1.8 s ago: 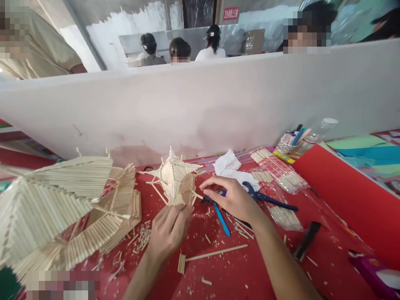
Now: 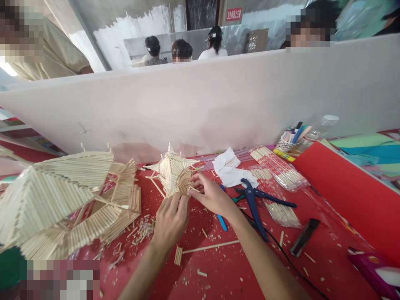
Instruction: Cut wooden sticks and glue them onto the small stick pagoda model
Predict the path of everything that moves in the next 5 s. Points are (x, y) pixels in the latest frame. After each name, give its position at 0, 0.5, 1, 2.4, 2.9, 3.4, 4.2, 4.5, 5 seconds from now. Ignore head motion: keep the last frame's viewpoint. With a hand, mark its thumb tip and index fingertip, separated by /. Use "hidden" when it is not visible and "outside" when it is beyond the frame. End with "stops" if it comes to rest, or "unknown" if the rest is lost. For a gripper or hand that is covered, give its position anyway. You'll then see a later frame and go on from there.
short wooden stick: (189, 191) (189, 191) hidden hidden hidden hidden hidden hidden (213, 216)
left hand: (183, 201)/(187, 204) (182, 202)/(188, 195) (181, 200)/(187, 194) (184, 199)/(187, 193) (184, 199)/(187, 194) (184, 199)/(186, 195) (186, 199)/(188, 197) (186, 200)/(189, 199) (205, 229)/(210, 230)
right hand: (189, 192)/(190, 183) (191, 190)/(190, 184) (191, 189)/(189, 185) (191, 190)/(189, 184) (191, 190)/(189, 183) (191, 191)/(188, 183) (222, 184)/(217, 181) (225, 179)/(219, 177) (221, 177)/(217, 175)

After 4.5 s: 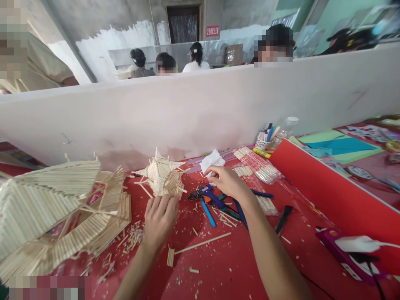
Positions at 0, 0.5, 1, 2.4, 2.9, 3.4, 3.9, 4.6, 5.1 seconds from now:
short wooden stick: hidden (199, 212) (215, 229) hidden hidden hidden hidden hidden hidden
left hand: (175, 201)/(177, 200) (192, 224)/(197, 225) (208, 243)/(212, 243) (205, 244)/(210, 242) (206, 240)/(207, 238) (204, 240)/(207, 238) (201, 244)/(207, 237) stops
right hand: (210, 178)/(205, 176) (206, 176)/(203, 175) (202, 172)/(210, 175) (212, 207)/(212, 208) (265, 151)/(263, 154) (192, 184)/(188, 183) (185, 193)/(188, 197) (198, 195)/(200, 202) (197, 176)/(203, 179)

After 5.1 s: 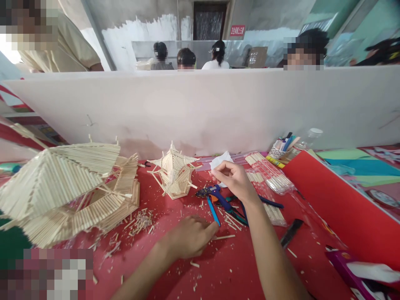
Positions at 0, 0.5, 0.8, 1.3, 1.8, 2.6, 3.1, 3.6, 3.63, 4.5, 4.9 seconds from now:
blue hot glue gun: (215, 193) (215, 193) (215, 193) (215, 193) (215, 193) (215, 193) (215, 193) (215, 193) (215, 193) (215, 188) (219, 185)
light blue utility knife: (214, 212) (214, 212) (214, 212) (214, 212) (214, 212) (214, 212) (214, 212) (214, 212) (214, 212) (214, 212) (211, 202)
left hand: (203, 238)/(211, 235) (208, 236)/(210, 237) (210, 228)/(213, 230) (197, 204)/(199, 204) (194, 203)/(197, 204) (195, 206)/(200, 209) (196, 210)/(202, 210) (203, 221)/(200, 226) (203, 220)/(200, 226) (173, 202)/(180, 202) (174, 204)/(180, 207)
right hand: (211, 172)/(216, 177) (211, 174)/(210, 173) (211, 175)/(206, 174) (208, 200)/(205, 199) (204, 199)/(202, 196) (201, 194)/(200, 199) (205, 199)/(203, 201) (220, 185)/(225, 191) (219, 186)/(224, 192) (220, 198)/(227, 199) (223, 197)/(220, 192)

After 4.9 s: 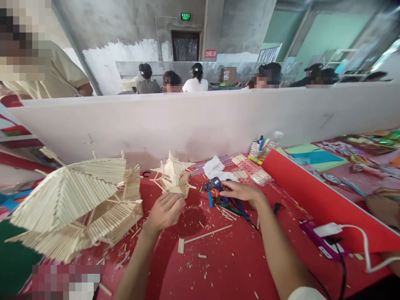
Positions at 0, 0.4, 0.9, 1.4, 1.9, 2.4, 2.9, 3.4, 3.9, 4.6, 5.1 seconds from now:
blue hot glue gun: (214, 184) (220, 180) (219, 175) (214, 184) (209, 188) (208, 189) (208, 190) (209, 188) (210, 189) (215, 188) (216, 188)
light blue utility knife: (211, 198) (206, 184) stops
left hand: (181, 204)/(186, 205) (203, 215)/(209, 212) (202, 214)/(202, 219) (182, 202)/(187, 201) (183, 203)/(189, 198) (183, 202)/(190, 198) (182, 202)/(188, 198) (183, 199)/(189, 198) (187, 199)/(191, 197) (186, 196)/(190, 196) (188, 195)/(189, 188)
right hand: (220, 194)/(217, 191) (224, 189)/(218, 184) (221, 186)/(220, 183) (209, 192)/(216, 193) (205, 195)/(212, 194) (205, 195)/(212, 194) (205, 198)/(210, 195) (205, 196)/(210, 194) (206, 197)/(212, 196) stops

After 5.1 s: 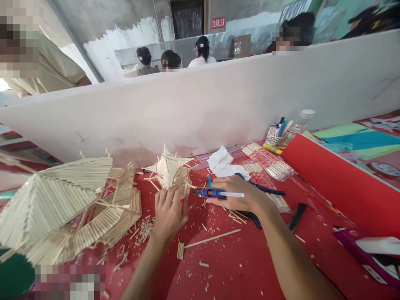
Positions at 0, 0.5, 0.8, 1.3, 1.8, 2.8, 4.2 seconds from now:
left hand: (184, 197)/(186, 189) (183, 195)/(186, 191) (182, 196)/(186, 194) (183, 196)/(185, 192) (169, 226)/(176, 219) (166, 247)/(170, 231) (164, 227)/(165, 223)
right hand: (208, 199)/(216, 198) (208, 200)/(216, 198) (208, 200)/(216, 198) (209, 200)/(216, 198) (212, 205)/(221, 204) (217, 207)/(225, 206) (225, 198)/(224, 193)

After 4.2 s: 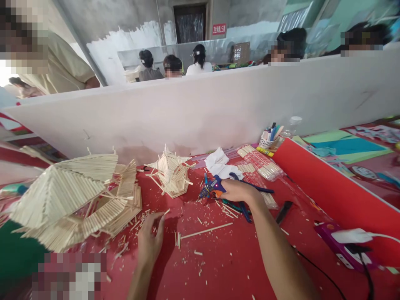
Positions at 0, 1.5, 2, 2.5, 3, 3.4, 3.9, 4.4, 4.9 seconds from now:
short wooden stick: (166, 212) (169, 220) (170, 219) (168, 215) (170, 217) (174, 218) (189, 205) (185, 194) (184, 189)
blue hot glue gun: (214, 186) (191, 207) stops
left hand: (163, 218)/(164, 215) (166, 225)/(169, 221) (166, 224)/(170, 222) (166, 225)/(168, 213) (168, 226)/(171, 214) (173, 226)/(176, 219) (193, 211)/(192, 218) (189, 201)/(190, 204) (187, 194)/(188, 200)
right hand: (220, 194)/(219, 190) (189, 190)/(187, 192) (189, 189)/(183, 191) (190, 189)/(183, 191) (212, 176)/(209, 174) (206, 205)/(204, 204) (189, 205)/(189, 207) (185, 193)/(187, 198) (185, 190)/(187, 193)

